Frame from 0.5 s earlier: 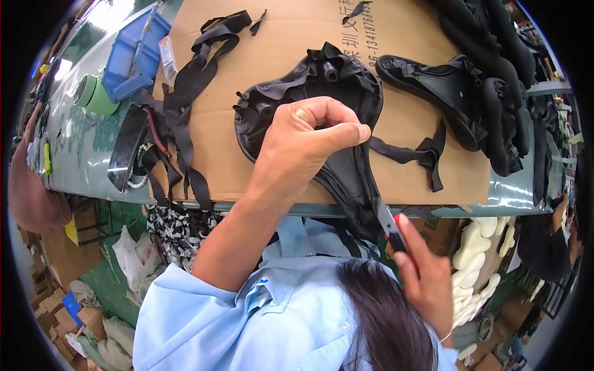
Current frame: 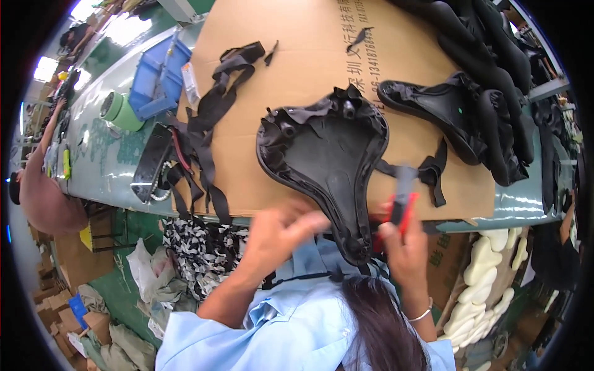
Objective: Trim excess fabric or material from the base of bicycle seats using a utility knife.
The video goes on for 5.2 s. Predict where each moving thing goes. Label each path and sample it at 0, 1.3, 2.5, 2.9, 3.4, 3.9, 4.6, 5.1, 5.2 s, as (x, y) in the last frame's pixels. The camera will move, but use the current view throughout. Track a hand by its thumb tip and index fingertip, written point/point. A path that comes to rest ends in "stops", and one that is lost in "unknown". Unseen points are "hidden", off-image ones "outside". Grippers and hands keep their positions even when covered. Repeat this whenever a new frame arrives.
red utility knife: (400, 210) (406, 214) (395, 174) (397, 187) (396, 191) (423, 163) (424, 226) (418, 168) (424, 152)
black bicycle seat: (329, 162) (309, 163) (321, 135) (329, 139) (310, 144) (339, 188) (354, 226) (354, 217) (354, 200)
long black fabric strip: hidden hidden (373, 62) (386, 110) (365, 108) (297, 120) (251, 12) (322, 97) (322, 97)
left hand: (320, 227)/(303, 216) (347, 182)/(337, 193) (369, 33)/(364, 54) (370, 96)/(374, 91) (357, 97)/(343, 100) (281, 100)/(301, 114) outside/(221, 43) (336, 165)/(328, 139) (337, 187)/(340, 156)
right hand: (384, 230)/(392, 208) (420, 231)/(400, 193) (393, 194)/(403, 156) (401, 205)/(403, 164) (396, 204)/(396, 169) (426, 180)/(419, 141) (427, 253)/(426, 211) (387, 199)/(426, 158) (396, 184)/(432, 140)

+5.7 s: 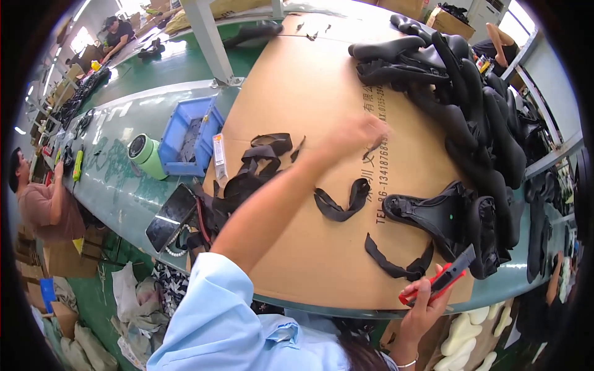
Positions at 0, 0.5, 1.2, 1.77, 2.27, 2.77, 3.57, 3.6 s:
red utility knife: (442, 278) (411, 284) (416, 283) (395, 296) (388, 334) (379, 318) (387, 316) (385, 315)
black bicycle seat: (436, 213) (384, 239) (357, 254) (354, 261) (363, 268) (359, 257) (351, 260) (350, 261)
left hand: (378, 139)/(378, 132) (354, 288)/(350, 259) (380, 263)/(371, 262) (370, 276)/(361, 277) (376, 275)/(374, 271) (355, 284)/(355, 278) (378, 276)/(371, 267) (379, 275)/(371, 267)
right hand: (425, 281)/(436, 266) (394, 291)/(405, 277) (410, 293)/(425, 269) (402, 311)/(401, 287) (389, 348)/(403, 327) (383, 333)/(382, 315) (391, 320)/(396, 295) (388, 319)/(393, 293)

